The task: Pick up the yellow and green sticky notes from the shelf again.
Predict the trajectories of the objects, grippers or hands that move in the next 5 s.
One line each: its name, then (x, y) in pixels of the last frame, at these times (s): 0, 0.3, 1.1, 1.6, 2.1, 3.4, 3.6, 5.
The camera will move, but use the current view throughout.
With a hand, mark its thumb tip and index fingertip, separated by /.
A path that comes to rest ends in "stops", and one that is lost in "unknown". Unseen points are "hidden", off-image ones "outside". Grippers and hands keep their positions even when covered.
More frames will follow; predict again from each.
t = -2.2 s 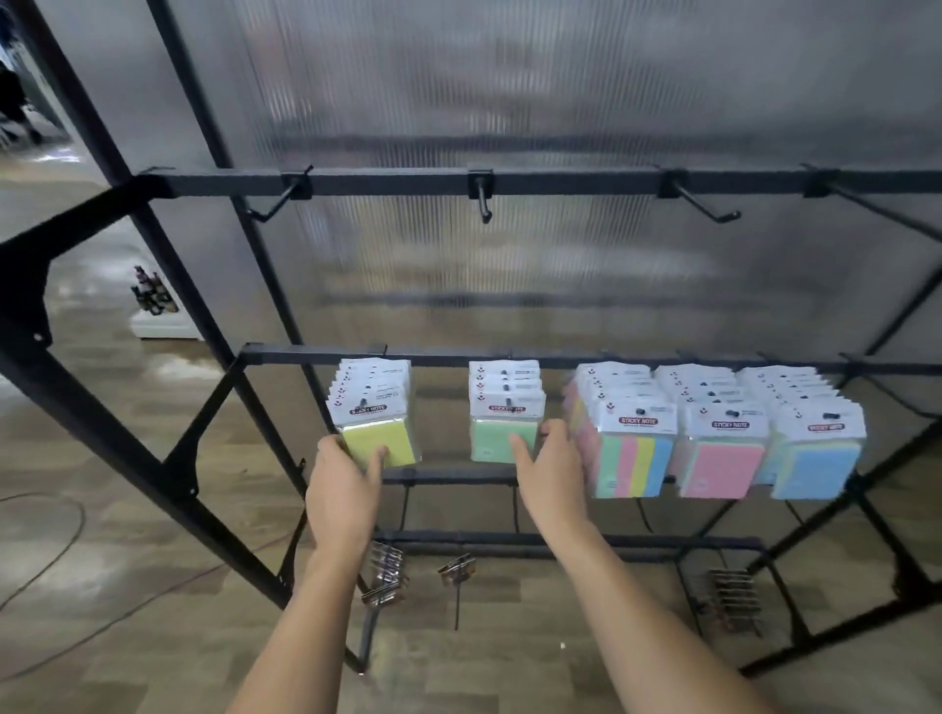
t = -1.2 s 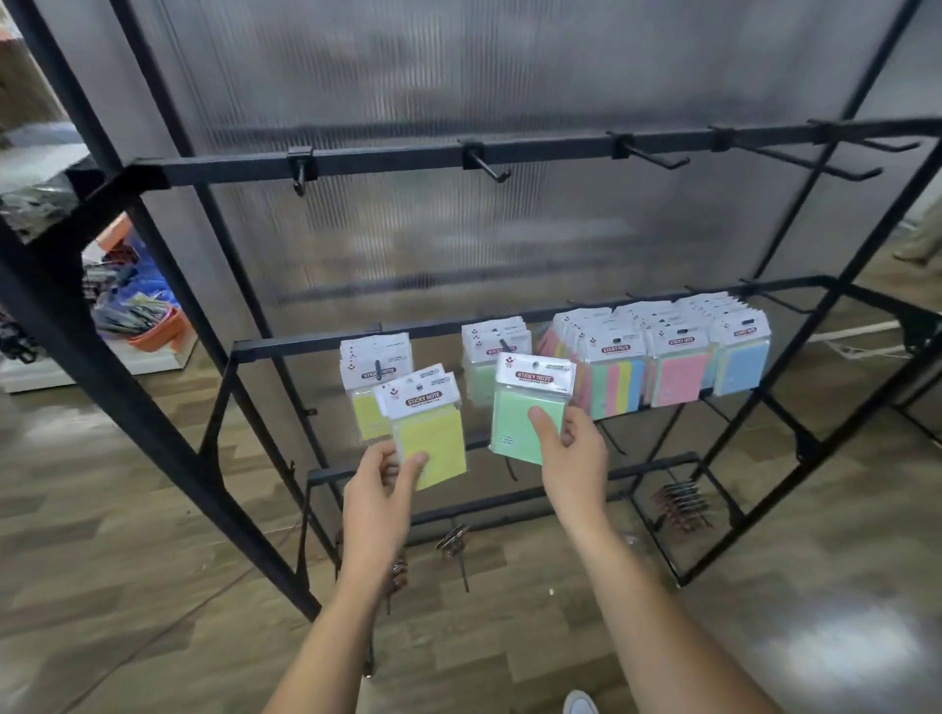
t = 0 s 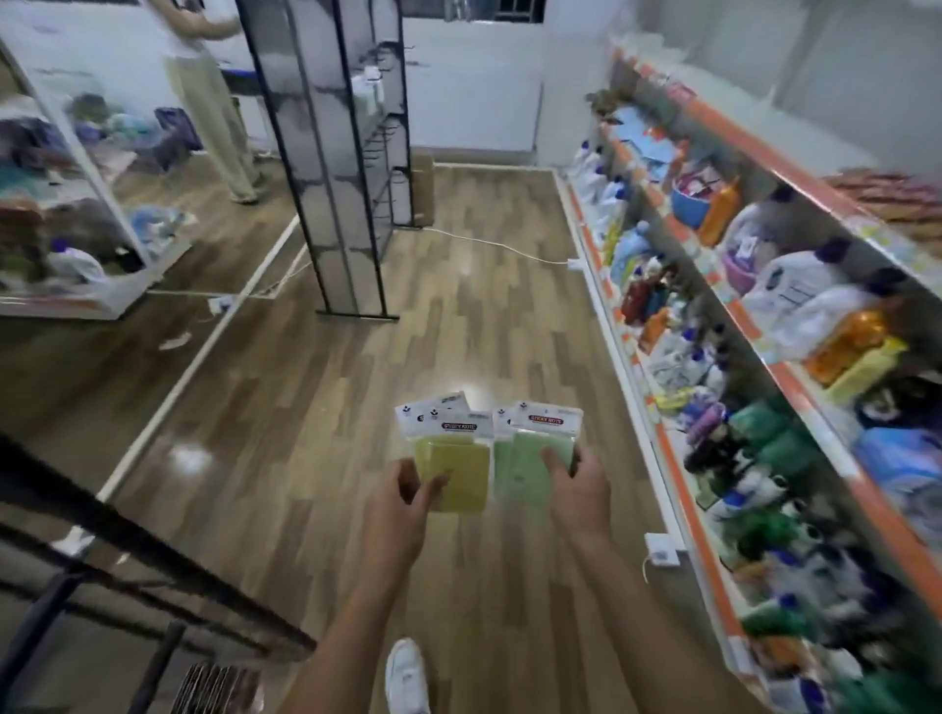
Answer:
green sticky note pack: (540, 452) (532, 328) (536, 179) (504, 132) (461, 102) (393, 90) (387, 92) (367, 85)
green sticky note pack: (503, 455) (505, 336) (517, 190) (489, 144) (447, 115) (390, 121) (389, 125) (388, 111)
yellow sticky note pack: (459, 462) (464, 320) (497, 172) (469, 134) (438, 116) (389, 108) (388, 112) (387, 101)
yellow sticky note pack: (419, 437) (437, 305) (479, 162) (454, 126) (426, 111) (383, 106) (383, 110) (382, 99)
left hand: (444, 475)/(418, 498) (450, 328)/(445, 328) (488, 176)/(488, 178) (463, 138)/(461, 142) (437, 120)/(435, 122) (395, 110)/(391, 109) (395, 112)/(390, 114) (395, 104)/(390, 103)
right hand: (547, 451)/(551, 458) (536, 326)/(542, 336) (539, 178)/(542, 182) (506, 132)/(510, 134) (463, 102)/(465, 104) (387, 75)/(388, 82) (382, 78)/(385, 86) (386, 84)/(386, 85)

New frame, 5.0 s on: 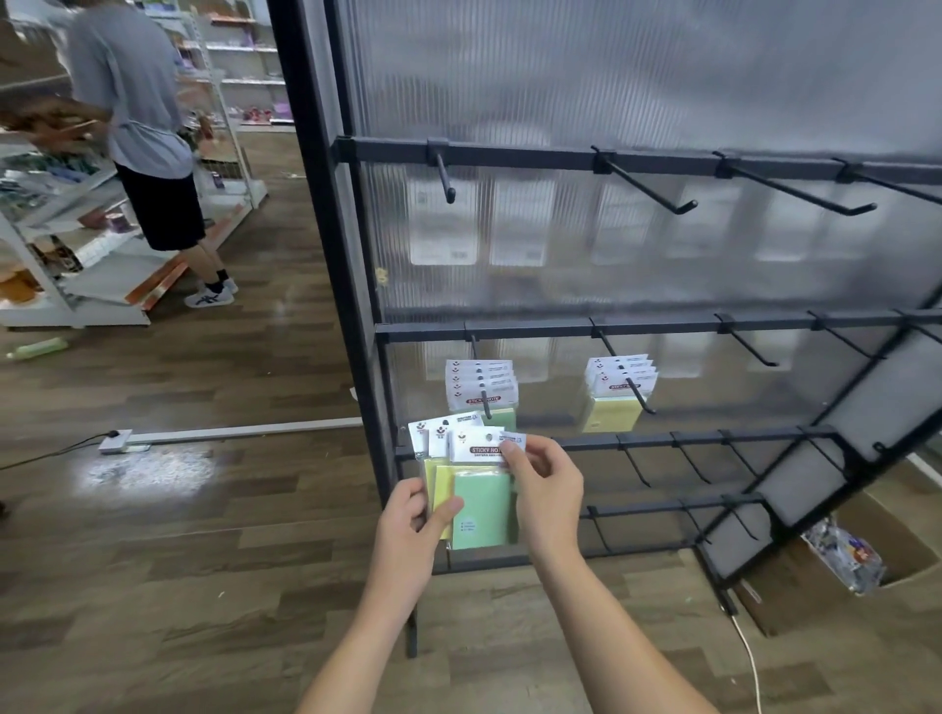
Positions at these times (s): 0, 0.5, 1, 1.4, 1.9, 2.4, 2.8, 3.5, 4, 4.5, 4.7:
green sticky note pack: (481, 489) (494, 470) (485, 451) (483, 453) (482, 425) stops
yellow sticky note pack: (442, 481) (423, 488) (396, 484) (389, 494) (486, 499) (689, 460) (696, 451) (672, 409) (692, 397) stops
yellow sticky note pack: (425, 467) (392, 465) (373, 461) (373, 467) (460, 471) (587, 474) (591, 472) (610, 470) (653, 479) (653, 451) (654, 446)
left hand: (456, 505)/(444, 491) (417, 501)/(409, 492) (396, 500)/(390, 490) (395, 509)/(390, 497) (483, 517)/(472, 504) (574, 491)/(570, 491) (585, 494)/(581, 498) (602, 492)/(603, 493) (627, 513)/(624, 503) (587, 512)/(584, 487) (583, 513)/(578, 487)
right hand: (509, 446)/(510, 448) (513, 424)/(514, 425) (504, 412)/(506, 416) (503, 415)/(506, 418) (533, 462)/(527, 488) (690, 428)/(683, 448) (676, 410)/(673, 431) (660, 401)/(661, 399) (677, 436)/(670, 460) (676, 409)/(673, 435) (678, 407)/(672, 429)

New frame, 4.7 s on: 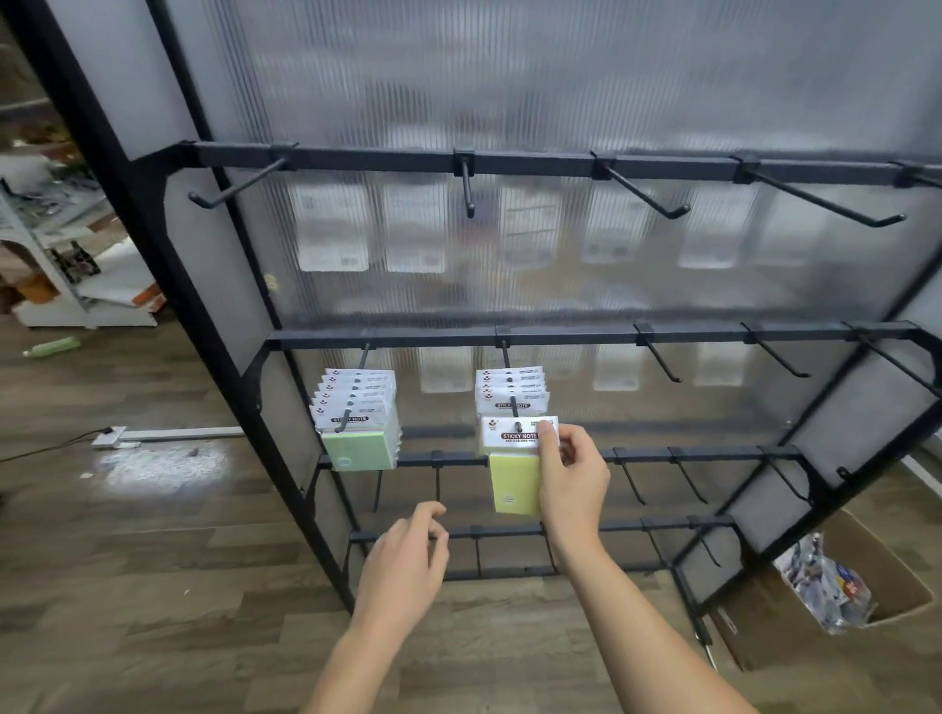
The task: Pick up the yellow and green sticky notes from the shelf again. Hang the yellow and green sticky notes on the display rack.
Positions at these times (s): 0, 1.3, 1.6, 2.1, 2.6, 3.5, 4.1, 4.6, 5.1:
left hand: (444, 533)/(445, 506) outside outside outside outside outside outside outside outside
right hand: (547, 424)/(539, 448) outside outside outside outside outside outside outside outside

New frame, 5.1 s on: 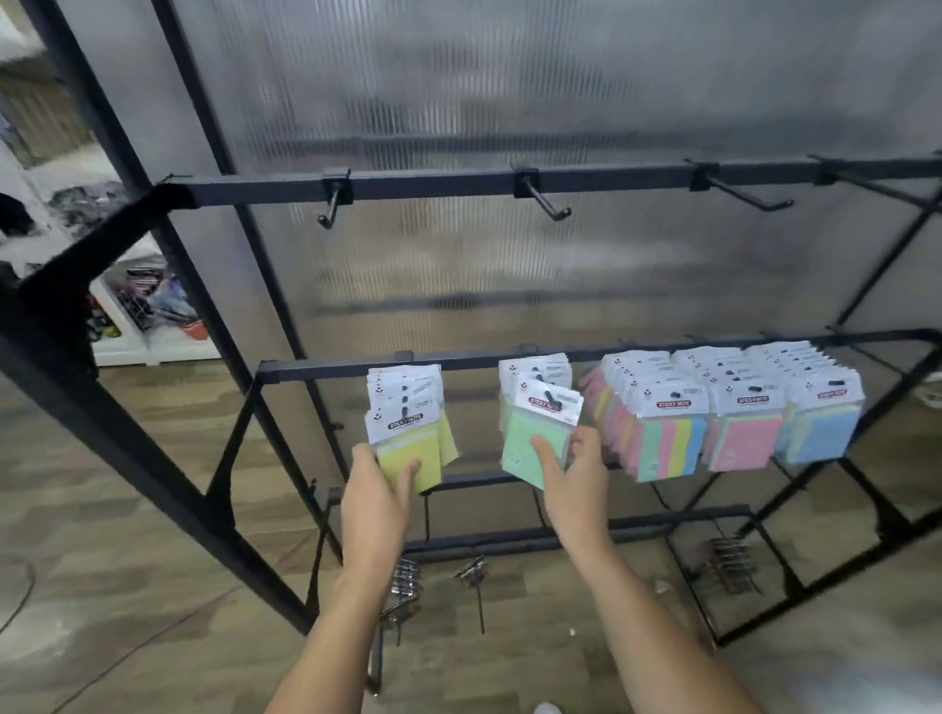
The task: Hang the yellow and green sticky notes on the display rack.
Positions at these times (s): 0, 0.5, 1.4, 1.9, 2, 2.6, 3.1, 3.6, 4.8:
green sticky note pack: (537, 433) (540, 456) outside outside outside outside outside outside outside
yellow sticky note pack: (408, 448) (401, 463) (860, 625) outside outside outside outside outside outside
yellow sticky note pack: hidden hidden (833, 568) outside outside outside outside outside outside
left hand: (412, 458)/(387, 461) (407, 473)/(392, 476) (860, 640)/(822, 601) outside outside outside outside outside outside
right hand: (540, 439)/(559, 441) (554, 451)/(570, 451) outside outside outside outside outside outside outside

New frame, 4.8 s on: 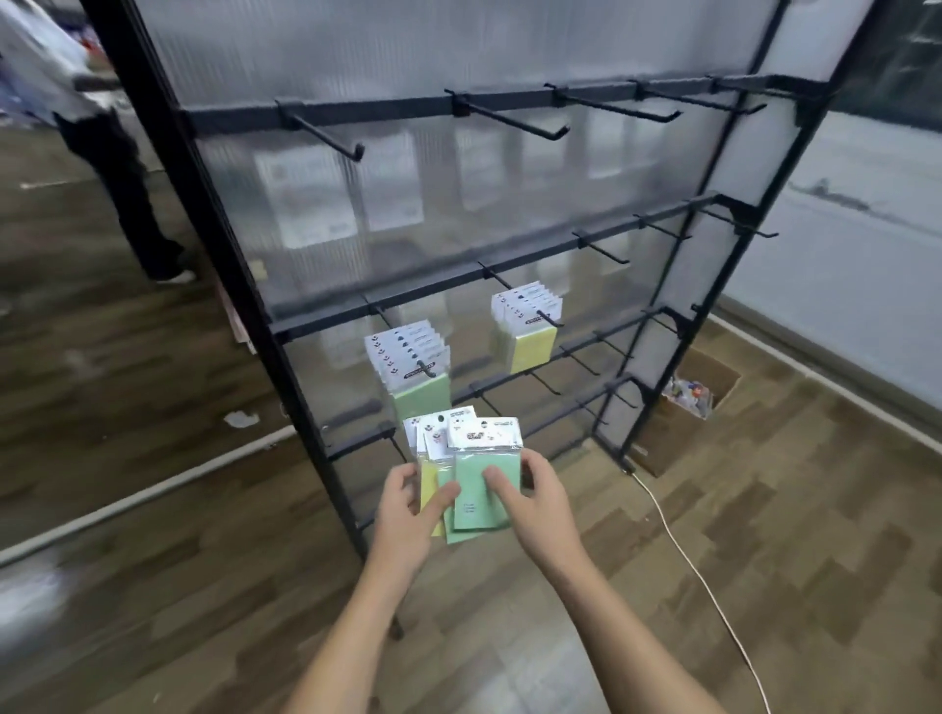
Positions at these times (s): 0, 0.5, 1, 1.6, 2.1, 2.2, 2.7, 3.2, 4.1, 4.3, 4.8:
green sticky note pack: (486, 474) (485, 421) (446, 402) (459, 363) (459, 363) (459, 363) hidden hidden hidden hidden hidden
green sticky note pack: (449, 493) (425, 466) (390, 473) (431, 466) (451, 415) (445, 413) (434, 391) stops
yellow sticky note pack: (433, 478) (374, 461) (347, 472) (409, 470) (431, 466) (425, 472) (452, 444) (582, 356) (583, 327) (586, 305) (586, 305)
yellow sticky note pack: (418, 456) (367, 447) (327, 462) (373, 465) (361, 467) (354, 472) (390, 442) (506, 385) (545, 390) (567, 383) (572, 355)
left hand: (455, 489)/(432, 472) (401, 467)/(384, 455) (370, 479)/(348, 471) (422, 474)/(395, 469) (400, 479)/(388, 476) (394, 484)/(381, 481) (428, 460)/(414, 454) (502, 400)/(498, 395) (540, 407)/(535, 404) (561, 399)/(558, 396) (534, 413)/(520, 405)
right hand: (490, 472)/(496, 461) (514, 383)/(510, 402) (450, 366)/(461, 397) (450, 381)/(455, 395) (464, 364)/(465, 372) (459, 361)/(461, 371) (460, 356)/(471, 354) (566, 324)/(567, 341) (556, 305)/(558, 314) (577, 334)/(572, 351) (574, 320)/(578, 337)

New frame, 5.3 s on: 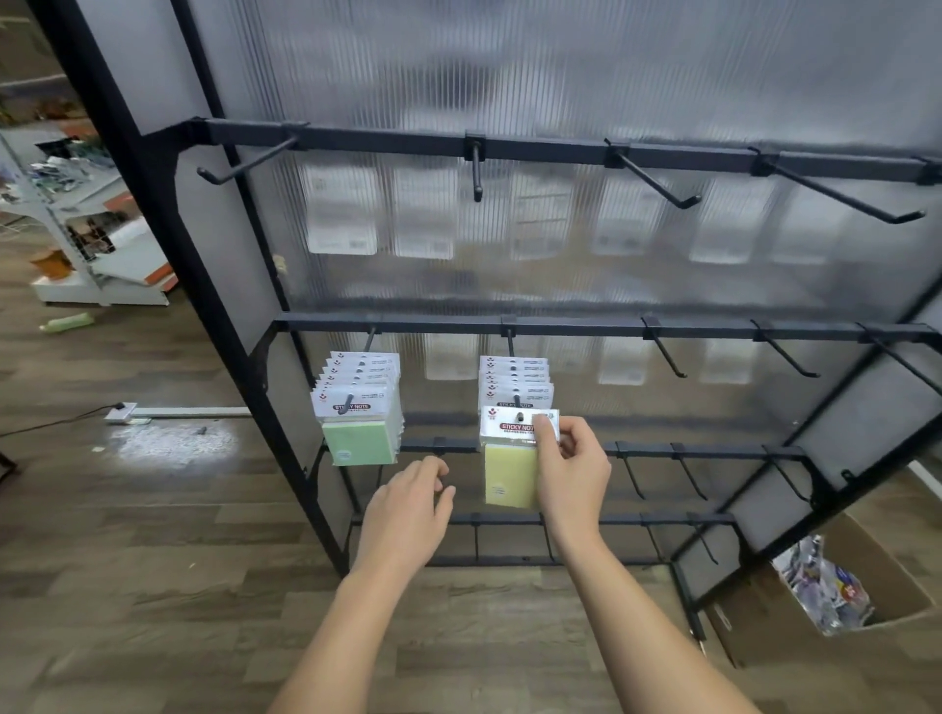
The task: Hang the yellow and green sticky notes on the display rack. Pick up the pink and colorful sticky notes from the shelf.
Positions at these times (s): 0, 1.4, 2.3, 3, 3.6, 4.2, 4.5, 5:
left hand: (450, 481)/(447, 464) outside outside outside outside outside outside outside
right hand: (542, 419)/(539, 439) outside outside outside outside outside outside outside

